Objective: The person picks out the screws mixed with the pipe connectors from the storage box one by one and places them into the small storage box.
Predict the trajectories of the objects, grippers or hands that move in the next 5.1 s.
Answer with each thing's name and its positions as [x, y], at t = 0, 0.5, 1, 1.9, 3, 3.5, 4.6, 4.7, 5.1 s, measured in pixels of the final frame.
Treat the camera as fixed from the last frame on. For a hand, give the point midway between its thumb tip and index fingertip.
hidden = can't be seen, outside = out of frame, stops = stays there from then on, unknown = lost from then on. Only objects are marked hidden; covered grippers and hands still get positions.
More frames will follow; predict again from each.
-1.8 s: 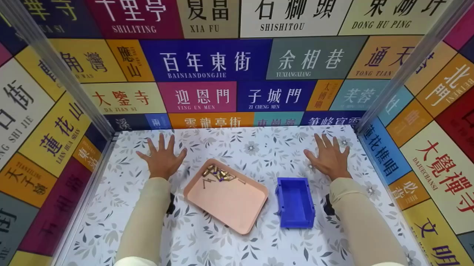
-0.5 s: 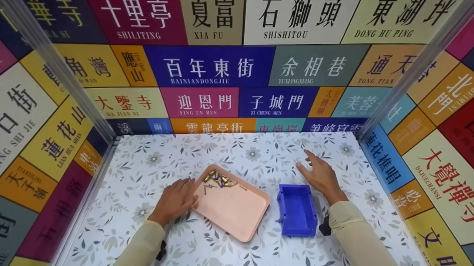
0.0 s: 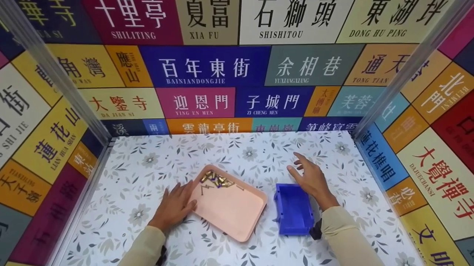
right hand: [295, 157] [284, 163] [269, 166] [236, 172] [212, 180] [208, 182] stops

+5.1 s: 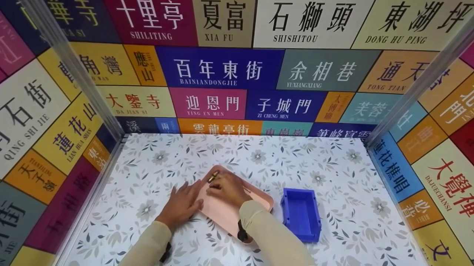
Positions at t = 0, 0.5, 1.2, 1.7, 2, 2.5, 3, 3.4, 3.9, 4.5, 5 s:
small dark metal screw: hidden hidden hidden hidden hidden [256, 160] [284, 169] [295, 176] [302, 182] [305, 186] [305, 186]
right hand: [213, 185] [215, 180] [217, 179] [223, 173] [233, 166] [263, 158] [291, 168] [303, 175] [310, 182] [313, 186] [314, 185]

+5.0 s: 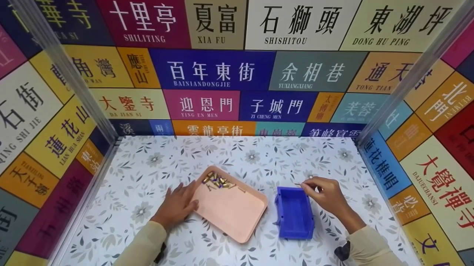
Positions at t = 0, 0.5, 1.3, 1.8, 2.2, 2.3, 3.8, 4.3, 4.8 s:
right hand: [306, 183] [306, 184] [306, 184] [306, 185] [307, 185] [307, 185] [258, 177] [237, 171] [223, 172]

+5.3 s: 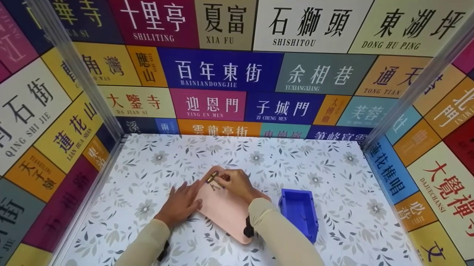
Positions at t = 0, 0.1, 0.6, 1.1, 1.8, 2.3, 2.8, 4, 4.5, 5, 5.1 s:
right hand: [222, 175] [221, 175] [216, 178] [217, 181] [218, 185] [218, 184] [220, 183] [220, 181] [224, 177] [238, 174] [242, 173]

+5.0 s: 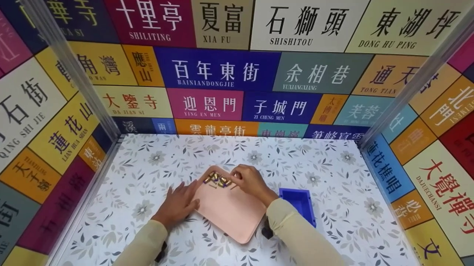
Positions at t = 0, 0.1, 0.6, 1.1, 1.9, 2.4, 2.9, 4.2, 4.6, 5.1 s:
small dark metal screw: hidden hidden [259, 170] [282, 177] [295, 184] [296, 185] [297, 186] hidden hidden hidden
right hand: [236, 173] [240, 172] [264, 169] [287, 176] [300, 184] [302, 185] [302, 185] [303, 188] [297, 187] [271, 175]

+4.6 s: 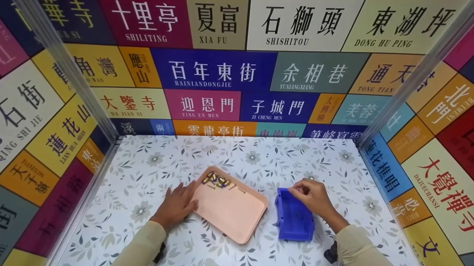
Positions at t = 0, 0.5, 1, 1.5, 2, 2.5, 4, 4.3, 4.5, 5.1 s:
small dark metal screw: [211, 187] [211, 187] [211, 187] [211, 187] hidden hidden hidden hidden hidden [230, 172]
right hand: [295, 186] [269, 175] [236, 166] [218, 171] [214, 177] [216, 182] [217, 180] [216, 178] [218, 176] [236, 169]

